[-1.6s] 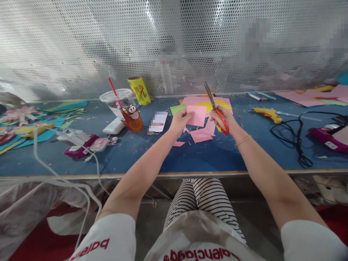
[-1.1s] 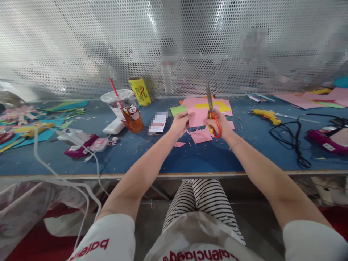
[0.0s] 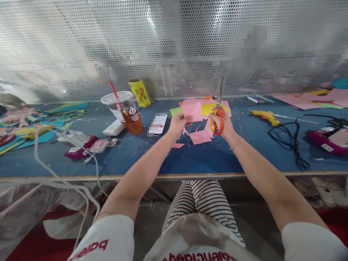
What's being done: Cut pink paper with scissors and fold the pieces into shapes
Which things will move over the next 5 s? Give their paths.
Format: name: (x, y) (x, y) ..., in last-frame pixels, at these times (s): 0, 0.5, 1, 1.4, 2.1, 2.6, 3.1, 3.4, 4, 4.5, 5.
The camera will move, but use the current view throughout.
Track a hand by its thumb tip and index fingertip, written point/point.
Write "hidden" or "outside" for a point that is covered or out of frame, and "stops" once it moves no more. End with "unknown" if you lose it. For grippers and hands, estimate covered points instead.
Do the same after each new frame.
scissors with red and yellow handles: (219, 108) (209, 116) (210, 115) (211, 114) (210, 113) (212, 114) (210, 123) (212, 131) stops
small pink paper square: (192, 112) (190, 110) (193, 113) (194, 114) (192, 109) (191, 109) (194, 111) (194, 112) (200, 121) (203, 121) (200, 124)
left hand: (193, 117)/(192, 114) (191, 116)/(190, 113) (194, 116)/(193, 114) (194, 116)/(194, 115) (191, 116)/(190, 112) (191, 115)/(189, 111) (189, 117)/(189, 115) (187, 118)/(188, 115) (200, 122)/(201, 118) (203, 123)/(204, 119) (202, 119)/(200, 120)
right hand: (208, 114)/(213, 111) (202, 119)/(205, 119) (202, 119)/(206, 117) (203, 120)/(207, 117) (202, 121)/(206, 117) (203, 118)/(206, 116) (209, 128)/(211, 124) (207, 118)/(207, 117) (204, 118)/(206, 123) (205, 114)/(205, 118) (202, 119)/(199, 120)

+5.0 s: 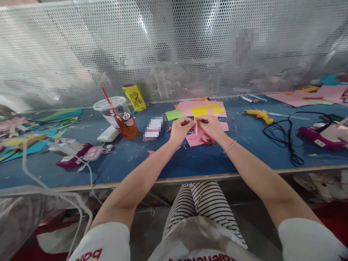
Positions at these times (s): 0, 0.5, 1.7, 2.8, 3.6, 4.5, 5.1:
small pink paper square: (195, 126) (197, 121) (196, 111) (197, 110) (197, 111) (199, 113) (200, 113)
left hand: (197, 122)/(194, 122) (192, 118)/(188, 118) (189, 117)/(187, 117) (186, 115)/(184, 114) (190, 117)/(187, 114) (190, 119)/(189, 119) (193, 119)/(190, 121)
right hand: (197, 122)/(194, 122) (201, 115)/(200, 117) (205, 112)/(205, 113) (205, 111)/(210, 111) (205, 112)/(208, 112) (198, 120)/(200, 112) (199, 119)/(199, 115)

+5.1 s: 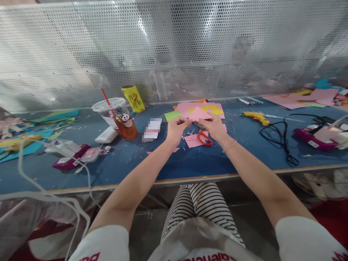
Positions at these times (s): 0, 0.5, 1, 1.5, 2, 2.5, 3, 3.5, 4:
left hand: (192, 120)/(189, 123) (191, 120)/(188, 122) (191, 120)/(186, 120) (191, 121)/(188, 118) (190, 120)/(188, 119) (191, 121)/(188, 116) (190, 119)/(189, 119) (189, 120)/(186, 116) (189, 117)/(190, 117)

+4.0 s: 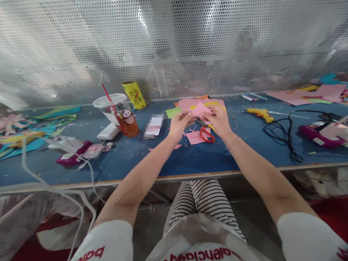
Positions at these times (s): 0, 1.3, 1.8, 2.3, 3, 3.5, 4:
small pink paper square: (200, 110) (199, 111) (202, 112) (199, 116) (198, 117) (198, 117) (199, 114)
left hand: (191, 113)/(192, 113) (196, 116)/(194, 119) (197, 116)/(196, 120) (192, 118)/(192, 115) (190, 115)/(191, 114) (188, 116)/(188, 111) (190, 119)/(191, 118)
right hand: (202, 113)/(204, 108) (201, 113)/(205, 115) (214, 107)/(212, 110) (211, 105)/(207, 109) (206, 114)/(205, 108) (206, 115)/(206, 109) (205, 111)/(205, 111)

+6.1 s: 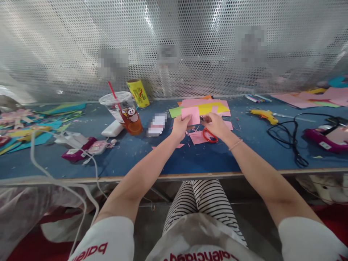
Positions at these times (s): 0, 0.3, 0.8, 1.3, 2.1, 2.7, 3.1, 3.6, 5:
scissors with red and yellow handles: (208, 129) (208, 126) (209, 126) (209, 126) (212, 111) (214, 111) (215, 110) (225, 106) (203, 121)
small pink paper square: (190, 116) (188, 114) (191, 114) (190, 112) (195, 116) (202, 125) (202, 126) (206, 122) (188, 110)
left hand: (192, 115)/(192, 114) (187, 116)/(188, 109) (192, 119)/(194, 113) (189, 116)/(188, 110) (193, 113)/(191, 121) (202, 122)/(198, 130) (201, 123)/(199, 130) (202, 121)/(203, 122) (188, 110)/(188, 115)
right hand: (203, 125)/(204, 120) (208, 130)/(211, 127) (208, 130)/(214, 125) (209, 130)/(214, 125) (201, 118)/(207, 113) (204, 117)/(209, 112) (204, 117)/(209, 113) (212, 113)/(217, 108) (195, 125)/(197, 123)

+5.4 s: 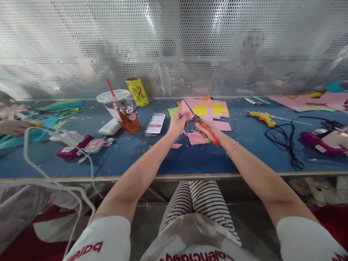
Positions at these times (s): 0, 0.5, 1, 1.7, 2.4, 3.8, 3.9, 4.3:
scissors with red and yellow handles: (201, 123) (200, 122) (200, 122) (200, 122) (201, 123) (206, 128) (206, 130) (206, 134)
small pink paper square: (187, 110) (187, 110) (189, 112) (189, 113) (191, 114) (190, 114) (191, 116) (197, 124)
left hand: (189, 112)/(187, 117) (188, 112)/(188, 116) (191, 114)/(190, 119) (192, 115)/(189, 120) (195, 116)/(191, 120) (190, 116)/(191, 116) unknown

